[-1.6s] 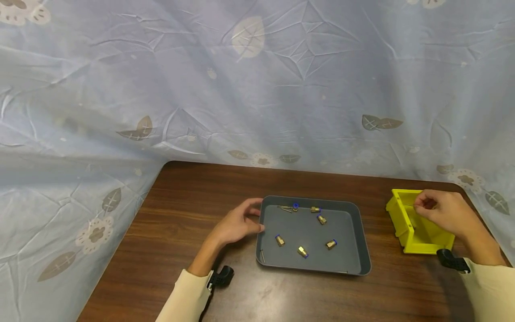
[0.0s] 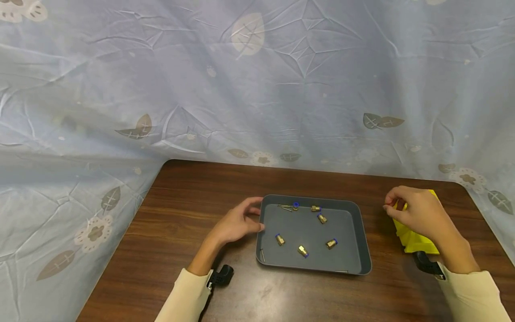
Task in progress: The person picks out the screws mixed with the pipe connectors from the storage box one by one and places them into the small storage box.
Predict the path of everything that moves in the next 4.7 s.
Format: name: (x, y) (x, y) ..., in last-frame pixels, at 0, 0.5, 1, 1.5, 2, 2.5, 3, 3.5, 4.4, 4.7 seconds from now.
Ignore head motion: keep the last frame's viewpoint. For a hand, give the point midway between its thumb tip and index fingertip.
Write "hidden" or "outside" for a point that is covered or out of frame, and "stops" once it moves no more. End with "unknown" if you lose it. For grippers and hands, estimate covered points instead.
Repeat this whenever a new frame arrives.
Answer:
thin brass screw: (262, 254) (262, 254) (262, 254) (262, 254) (262, 254) (262, 254) (262, 254) (267, 247) (270, 237) (272, 236)
right hand: (373, 206) (341, 210) (313, 211) (284, 223) (269, 233) (260, 246) (258, 248) (260, 241) (266, 232) (269, 231)

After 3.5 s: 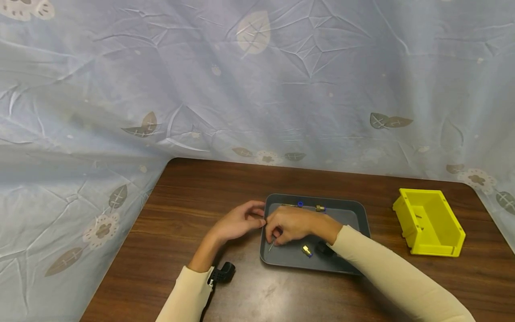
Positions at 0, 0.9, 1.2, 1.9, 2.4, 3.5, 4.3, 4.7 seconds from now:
thin brass screw: (271, 246) (274, 236) (276, 235) (285, 226) (301, 222) (339, 212) (374, 200) (394, 197)
right hand: (264, 240) (271, 231) (273, 230) (282, 222) (298, 219) (332, 210) (367, 201) (384, 198)

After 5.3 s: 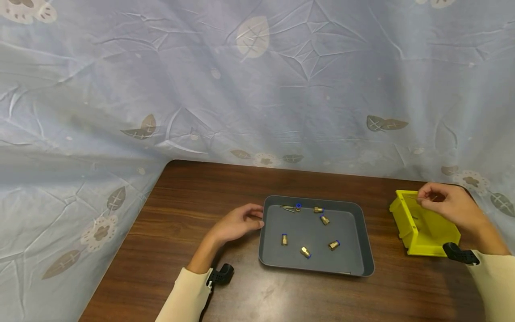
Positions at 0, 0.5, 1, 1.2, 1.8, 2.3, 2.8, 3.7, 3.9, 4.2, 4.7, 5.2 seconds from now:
right hand: (403, 198) (405, 200) (404, 200) (403, 200) (396, 194) (380, 195) (359, 198) (318, 199) (310, 199) (298, 201) (284, 205) (282, 207)

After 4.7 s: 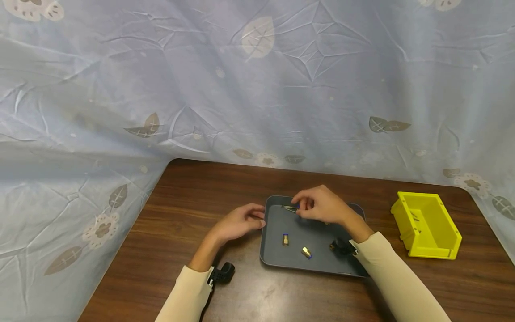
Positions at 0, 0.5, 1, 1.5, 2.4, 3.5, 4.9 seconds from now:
thin brass screw: (291, 210) (291, 210) (291, 213) (290, 217) (295, 213) (315, 208) (353, 203)
right hand: (286, 205) (283, 207) (283, 211) (285, 214) (293, 212) (311, 207) (347, 203)

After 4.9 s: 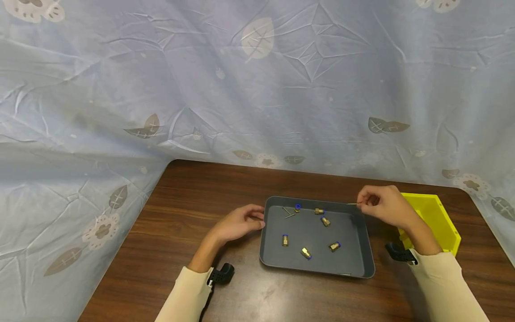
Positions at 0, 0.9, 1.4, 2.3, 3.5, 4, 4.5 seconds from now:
thin brass screw: (352, 204) (383, 201) (392, 202) (417, 202) hidden hidden hidden
right hand: (347, 204) (377, 201) (386, 201) (406, 201) (400, 196) (387, 192) (367, 193)

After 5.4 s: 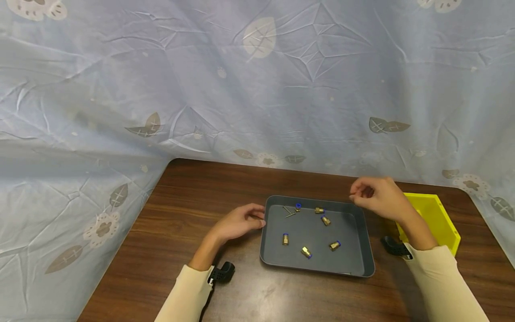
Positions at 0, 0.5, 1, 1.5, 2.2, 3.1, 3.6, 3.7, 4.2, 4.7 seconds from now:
thin brass screw: (290, 215) (290, 215) (290, 215) (290, 215) (290, 215) (290, 217) (291, 221) (291, 221) (295, 215) (303, 212)
right hand: (340, 196) (330, 197) (321, 197) (305, 199) (286, 208) (284, 215) (288, 218) (289, 218) (292, 215) (300, 210)

